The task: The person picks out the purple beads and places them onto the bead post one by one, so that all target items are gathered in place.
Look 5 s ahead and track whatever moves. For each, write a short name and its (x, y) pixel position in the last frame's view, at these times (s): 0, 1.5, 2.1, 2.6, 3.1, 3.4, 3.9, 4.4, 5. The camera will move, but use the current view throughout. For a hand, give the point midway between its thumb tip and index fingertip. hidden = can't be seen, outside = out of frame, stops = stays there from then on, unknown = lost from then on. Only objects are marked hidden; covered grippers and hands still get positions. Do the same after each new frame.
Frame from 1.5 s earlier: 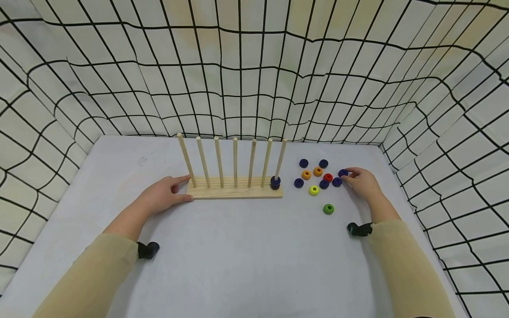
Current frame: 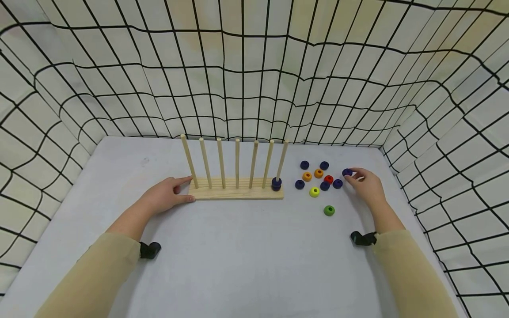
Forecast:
purple bead: (348, 172) (335, 168) (329, 167) (324, 165) (319, 163) (316, 161) (312, 160) (305, 158) (302, 155)
right hand: (336, 172) (325, 169) (319, 168) (314, 166) (308, 163) (305, 162) (302, 160) (295, 159) (292, 156)

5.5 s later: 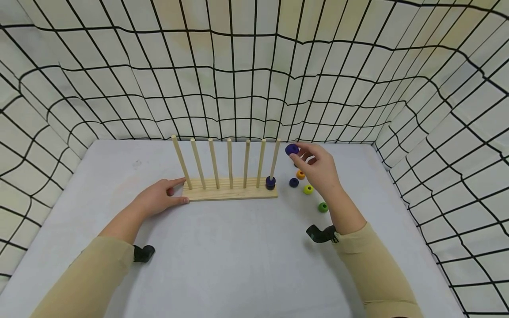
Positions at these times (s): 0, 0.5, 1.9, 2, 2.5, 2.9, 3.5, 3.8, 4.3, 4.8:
purple bead: (292, 149) (289, 143) (280, 137) (280, 138) (279, 140) (278, 141) (279, 141) (279, 141) (271, 176) (271, 176)
right hand: (282, 151) (280, 144) (271, 139) (270, 139) (268, 141) (268, 143) (269, 143) (269, 142) (273, 141) (277, 141)

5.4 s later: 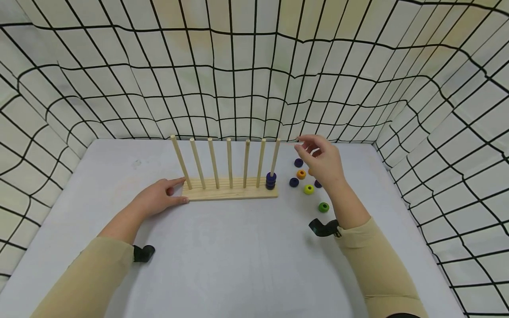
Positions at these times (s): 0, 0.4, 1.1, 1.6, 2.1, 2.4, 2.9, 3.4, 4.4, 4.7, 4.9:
right hand: (287, 144) (292, 146) (305, 154) (315, 159) (323, 167) (325, 170) (324, 175) (321, 179) stops

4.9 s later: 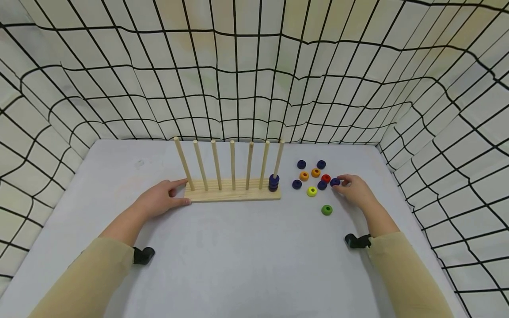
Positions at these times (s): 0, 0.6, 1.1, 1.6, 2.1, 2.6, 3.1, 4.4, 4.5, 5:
purple bead: (335, 182) (335, 183) (335, 181) (335, 175) (330, 173) (325, 173) (320, 170) (312, 162) (311, 161) (306, 158)
right hand: (325, 182) (324, 183) (325, 181) (324, 176) (320, 174) (315, 174) (310, 172) (301, 163) (300, 162) (296, 159)

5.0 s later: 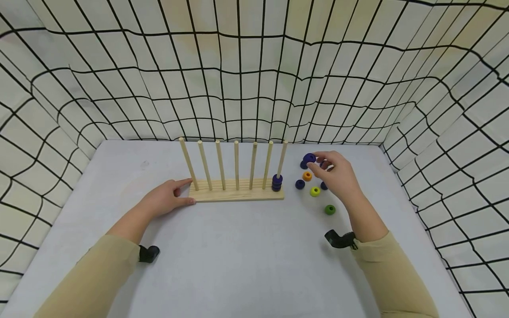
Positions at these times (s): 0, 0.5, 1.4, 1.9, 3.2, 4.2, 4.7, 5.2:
purple bead: (309, 158) (306, 155) (299, 145) (295, 140) (286, 142) (286, 144) (278, 174) (278, 174)
right hand: (299, 159) (295, 156) (289, 147) (285, 142) (275, 144) (275, 145) (280, 144) (284, 145)

